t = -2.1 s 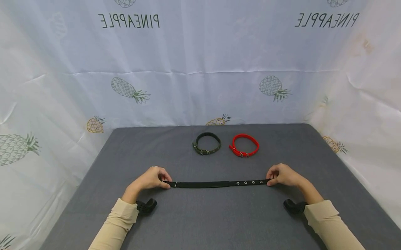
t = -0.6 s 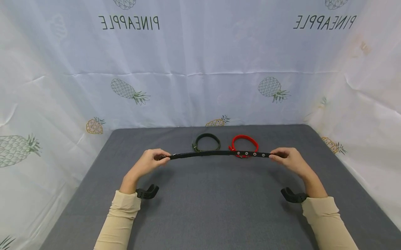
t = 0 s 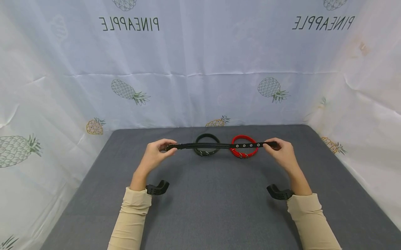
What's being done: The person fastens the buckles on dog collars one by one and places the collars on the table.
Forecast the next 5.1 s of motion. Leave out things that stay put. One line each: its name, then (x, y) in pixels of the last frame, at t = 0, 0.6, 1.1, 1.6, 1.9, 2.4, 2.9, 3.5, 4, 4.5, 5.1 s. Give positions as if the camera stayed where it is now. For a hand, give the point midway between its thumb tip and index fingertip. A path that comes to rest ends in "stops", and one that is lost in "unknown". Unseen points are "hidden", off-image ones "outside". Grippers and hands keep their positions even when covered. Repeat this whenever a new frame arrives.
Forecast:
black dog collar: (218, 146) (216, 152) (215, 160) (218, 169) (218, 173) (220, 169) (220, 167) (219, 167) stops
left hand: (175, 148) (185, 142) (192, 145) (198, 148) (199, 143) (205, 149) (209, 155) (212, 158) (213, 160) (211, 158) (209, 152)
right hand: (266, 145) (248, 138) (232, 143) (223, 147) (220, 148) (220, 150) (221, 154) (218, 158) (213, 156) (214, 153) (217, 148)

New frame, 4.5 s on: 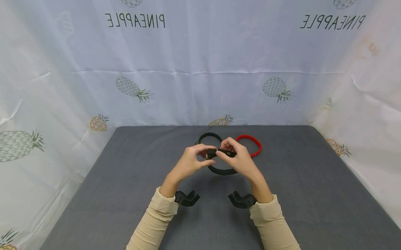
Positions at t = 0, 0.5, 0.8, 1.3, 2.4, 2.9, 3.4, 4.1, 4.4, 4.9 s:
black dog collar: (223, 172) (223, 170) (224, 174) (225, 171) (224, 172) (221, 172) (219, 171) (216, 173) stops
left hand: (215, 157) (213, 151) (216, 151) (216, 149) (219, 153) (214, 148) (214, 149) (215, 149) (213, 149) (211, 147)
right hand: (218, 152) (221, 148) (223, 147) (225, 146) (225, 149) (223, 146) (216, 151) stops

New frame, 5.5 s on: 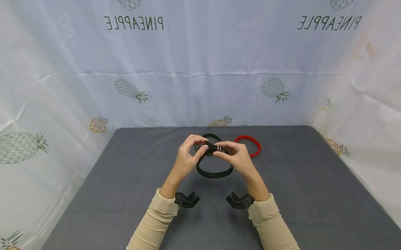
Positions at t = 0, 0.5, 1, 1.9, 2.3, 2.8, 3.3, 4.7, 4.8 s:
left hand: (207, 145) (200, 139) (199, 139) (209, 144) (213, 150) stops

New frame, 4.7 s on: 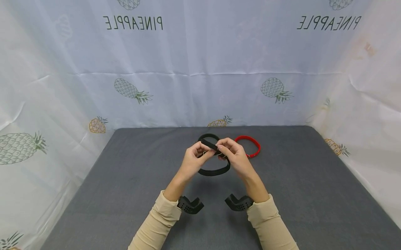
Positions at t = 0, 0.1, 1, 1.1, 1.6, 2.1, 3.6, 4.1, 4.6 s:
black dog collar: (214, 172) (214, 173) (214, 168) (214, 168) (213, 168) stops
right hand: (217, 147) (219, 146) (224, 144) (223, 145) (224, 148) (223, 150) (220, 152) stops

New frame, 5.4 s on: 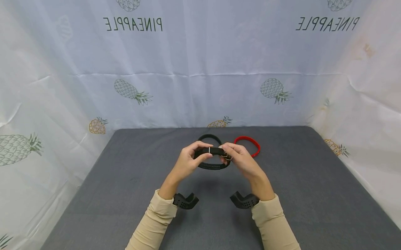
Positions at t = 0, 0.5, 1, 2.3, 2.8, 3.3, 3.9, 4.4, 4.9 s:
black dog collar: (212, 166) (209, 165) (207, 167) (192, 144) (180, 140) (177, 140) (176, 142) stops
left hand: (213, 153) (207, 148) (204, 148) (165, 134) (155, 132) (155, 132) (155, 133) (156, 133) (159, 134)
right hand: (221, 153) (223, 154) (223, 156) (201, 147) (187, 146) (180, 148) (177, 150) (175, 152) (174, 153)

